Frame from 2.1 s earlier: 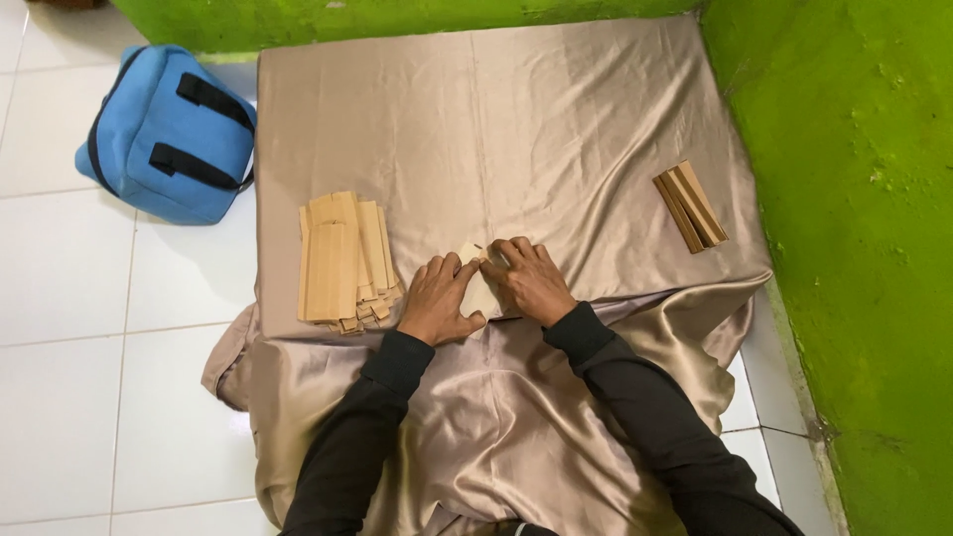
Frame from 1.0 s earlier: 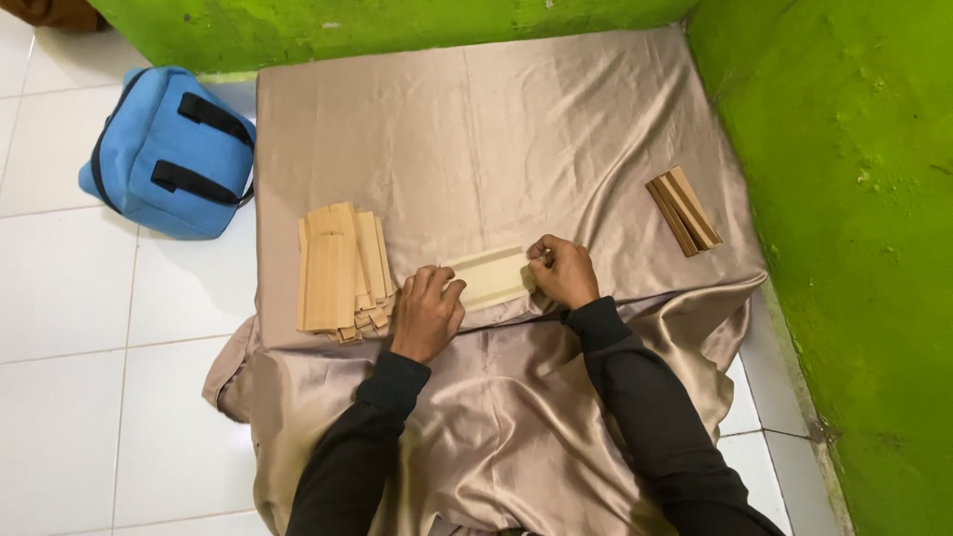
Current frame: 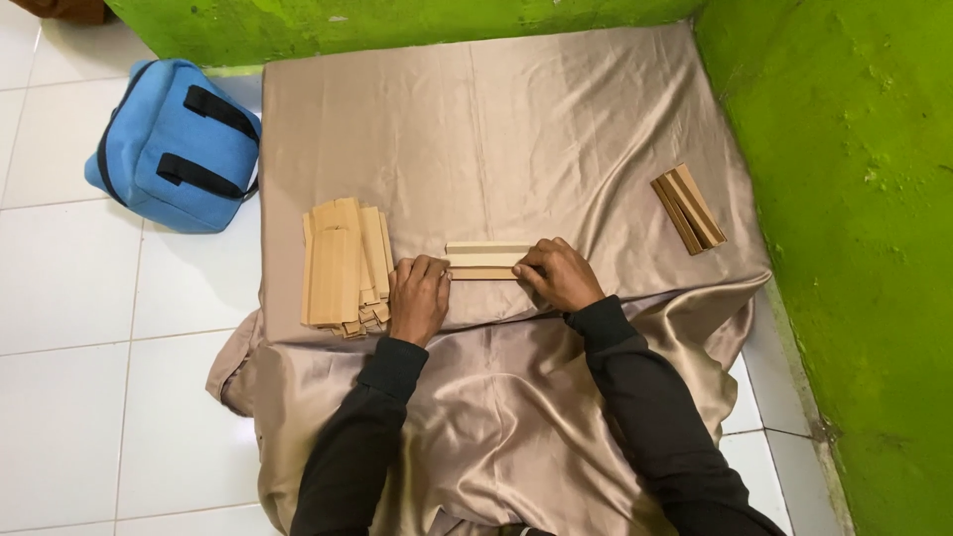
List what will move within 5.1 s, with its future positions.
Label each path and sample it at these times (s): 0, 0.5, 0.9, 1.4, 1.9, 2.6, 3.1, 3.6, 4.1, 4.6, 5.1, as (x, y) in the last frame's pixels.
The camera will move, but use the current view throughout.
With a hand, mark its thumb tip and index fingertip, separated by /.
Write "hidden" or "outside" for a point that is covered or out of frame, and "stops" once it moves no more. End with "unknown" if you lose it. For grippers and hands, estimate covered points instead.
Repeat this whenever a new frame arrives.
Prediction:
brown cardboard box blank: (485, 262) (485, 260) (482, 261) (479, 262) (480, 262) (477, 263) (477, 267) (480, 277) stops
left hand: (448, 276)/(448, 269) (473, 288)/(468, 276) (471, 285)/(467, 266) (457, 275)/(456, 276) (453, 274)/(448, 266) (451, 271)/(446, 246) (464, 275)/(459, 267) (467, 283)/(466, 279) (476, 289)/(483, 280) (479, 290)/(477, 266) (481, 288)/(478, 270)
right hand: (517, 268)/(519, 271) (502, 277)/(506, 278) (497, 279)/(499, 272) (502, 276)/(506, 273) (513, 273)/(517, 270) (506, 259)/(503, 235) (499, 267)/(507, 267) (501, 277)/(506, 275) (497, 285)/(495, 279) (515, 279)/(516, 276) (521, 278)/(530, 261)

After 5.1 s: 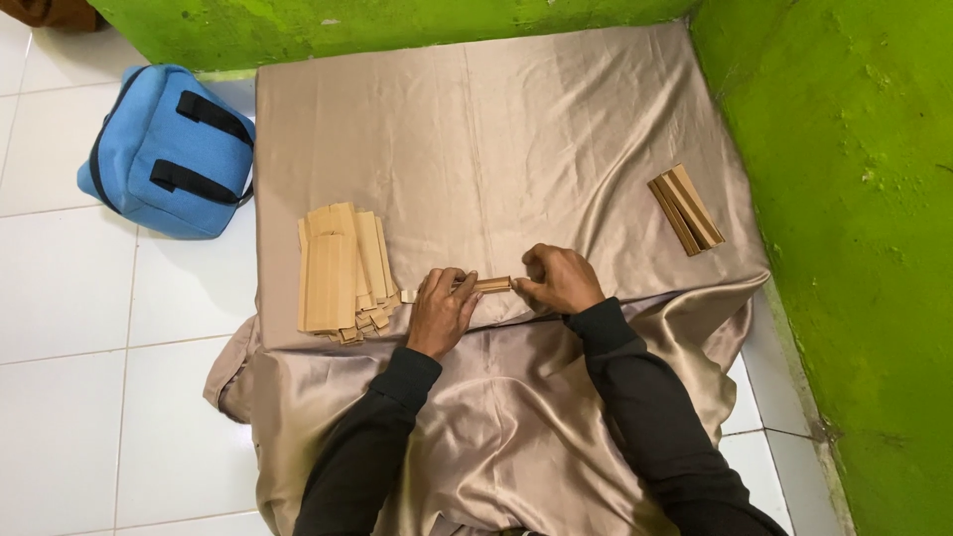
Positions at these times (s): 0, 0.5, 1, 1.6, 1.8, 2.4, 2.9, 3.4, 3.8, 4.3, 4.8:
brown cardboard box blank: (478, 286) (475, 287) (475, 286) (477, 296) (458, 295) (483, 286) stops
left hand: (479, 295)/(476, 276) (480, 297)/(477, 281) (480, 294)/(476, 280) (482, 304)/(478, 286) (474, 287)/(437, 251) (475, 297)/(471, 279) (480, 295)/(472, 278) (479, 295)/(473, 278) stops
right hand: (519, 284)/(528, 267) (514, 280)/(510, 264) (501, 282)/(516, 286) (509, 275)/(519, 278) (478, 286)/(488, 262) (508, 301)/(500, 262) (510, 282)/(505, 279) (519, 278)/(513, 270) (511, 278)/(506, 269) (502, 279)/(516, 258) (509, 276)/(501, 265)

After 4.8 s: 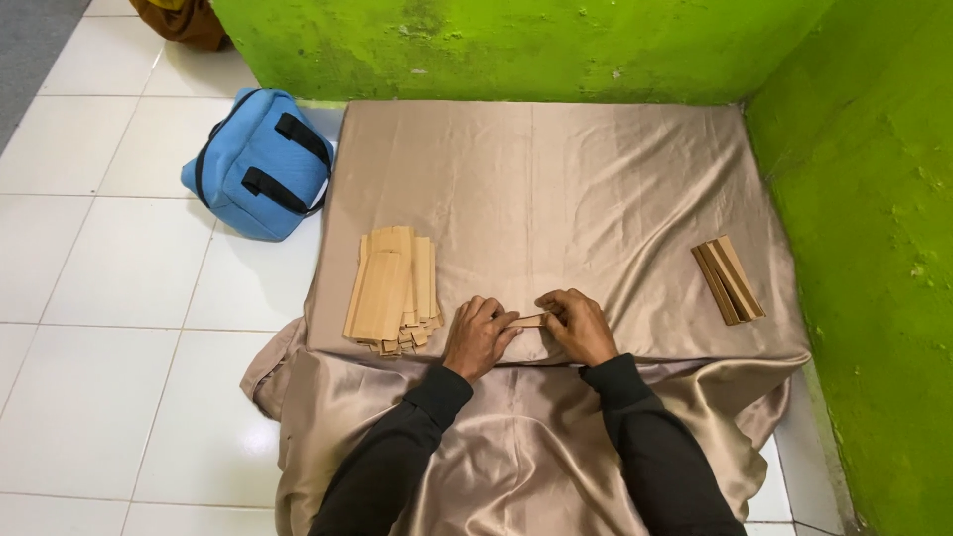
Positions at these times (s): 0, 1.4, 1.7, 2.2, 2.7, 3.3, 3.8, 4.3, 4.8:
brown cardboard box blank: (520, 322) (521, 320) (510, 321) (532, 302) (738, 269) (738, 279) stops
brown cardboard box blank: (380, 295) (380, 295) (380, 295) (380, 295) (380, 295) (383, 277) (427, 281) (517, 304) (515, 314)
left hand: (518, 331)/(517, 319) (499, 323)/(501, 321) (507, 329)/(505, 319) (506, 326)/(499, 283) (399, 297)/(355, 272) (399, 288)/(363, 273) (408, 279)/(412, 276) (492, 303)/(498, 302) (470, 289)/(476, 293)
right hand: (548, 317)/(541, 305) (546, 328)/(545, 320) (515, 332)/(516, 319) (562, 320)/(561, 309) (692, 279)/(717, 260) (553, 335)/(551, 322) (536, 327)/(540, 295) (535, 314)/(548, 280) (544, 319)/(572, 288)

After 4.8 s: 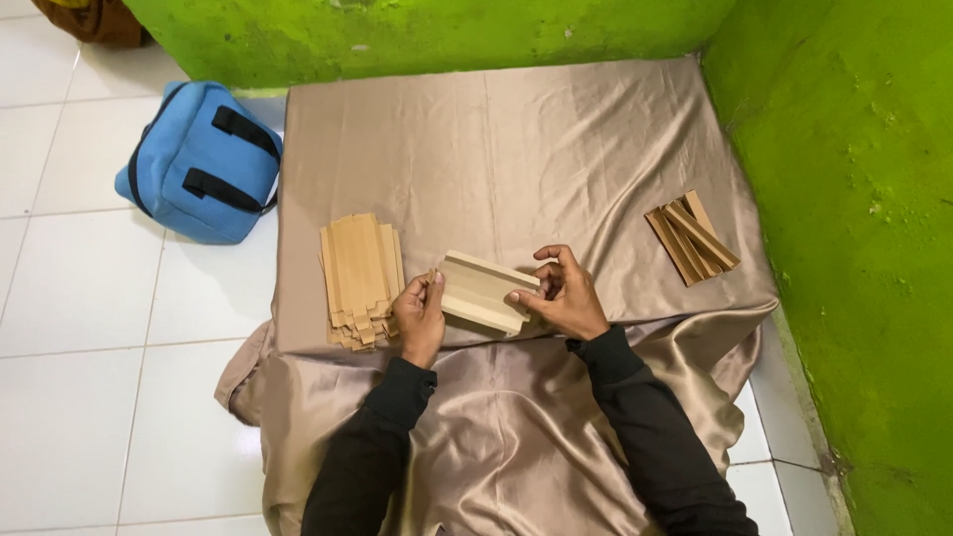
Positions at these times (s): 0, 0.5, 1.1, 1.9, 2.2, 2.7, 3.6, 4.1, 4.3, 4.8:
brown cardboard box blank: (484, 293) (482, 275) (489, 282) (490, 307) (492, 307) (492, 315) (495, 324) (501, 331) (492, 311) (494, 313)
left hand: (437, 273)/(443, 276) (432, 277)/(438, 269) (432, 276)/(443, 291) (449, 277)/(472, 289) (440, 274)/(475, 281) (450, 283)/(484, 288) (453, 291)/(468, 314) (463, 290)/(495, 304) (434, 281)/(460, 291) (442, 280)/(468, 287)
right hand: (514, 295)/(539, 260) (529, 275)/(527, 266) (534, 264)/(530, 264) (521, 283)/(511, 291) (530, 265)/(498, 278) (525, 272)/(503, 285) (538, 270)/(522, 303) (536, 283)/(486, 301) (552, 258)/(508, 283) (529, 267)/(502, 291)

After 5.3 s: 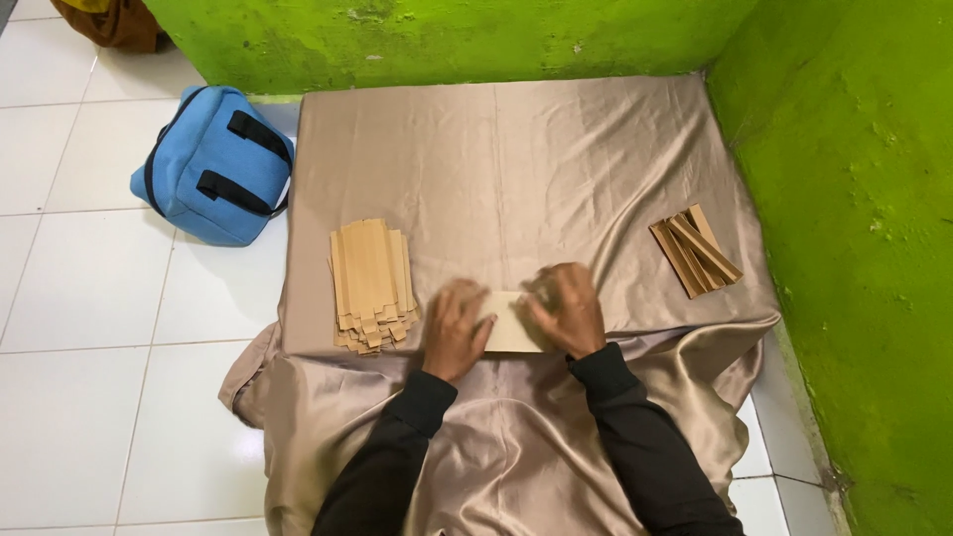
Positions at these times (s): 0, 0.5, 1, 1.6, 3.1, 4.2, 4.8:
brown cardboard box blank: (506, 320) (500, 307) (496, 296) (496, 295) (498, 296) (500, 303) (502, 303)
left hand: (494, 317)/(489, 290) (495, 340)/(485, 305) (461, 311)/(469, 304) (483, 317)/(485, 317) (504, 364)/(491, 313) (481, 321)/(489, 313) (498, 335)/(494, 313)
right hand: (527, 299)/(539, 282) (519, 338)/(514, 313) (520, 307)/(519, 305) (511, 314)/(513, 317) (512, 331)/(503, 310) (520, 319)/(524, 320) (506, 323)/(507, 320)

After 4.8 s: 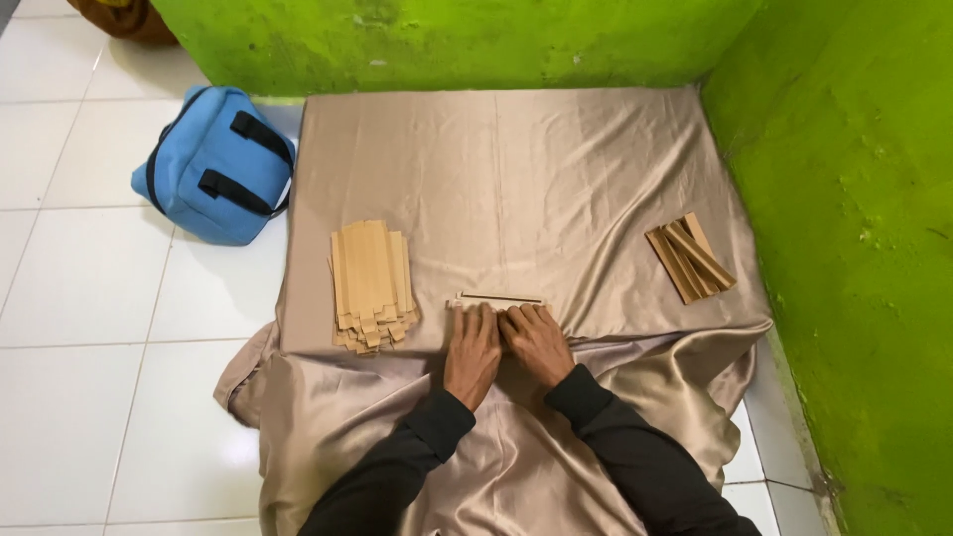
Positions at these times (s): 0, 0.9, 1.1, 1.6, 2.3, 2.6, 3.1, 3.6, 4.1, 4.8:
brown cardboard box blank: (499, 307) (499, 311) (494, 312) (489, 310) (485, 308) (489, 306) (488, 306) (483, 305) (484, 301) (476, 305)
left hand: (494, 339)/(491, 317) (486, 325)/(484, 317) (486, 326)/(480, 313) (477, 318)/(469, 319) (456, 321)/(461, 315) (451, 318)/(452, 316) (466, 321)/(464, 317) (488, 343)/(479, 316) (479, 341)/(463, 312) (489, 327)/(473, 305)
right hand: (503, 327)/(504, 323) (514, 321)/(515, 320) (504, 321)/(511, 318) (510, 316)/(517, 318) (512, 317)/(515, 312) (524, 312)/(531, 311) (516, 310)/(522, 309) (496, 332)/(486, 312) (512, 328)/(512, 302) (497, 364)/(510, 355)

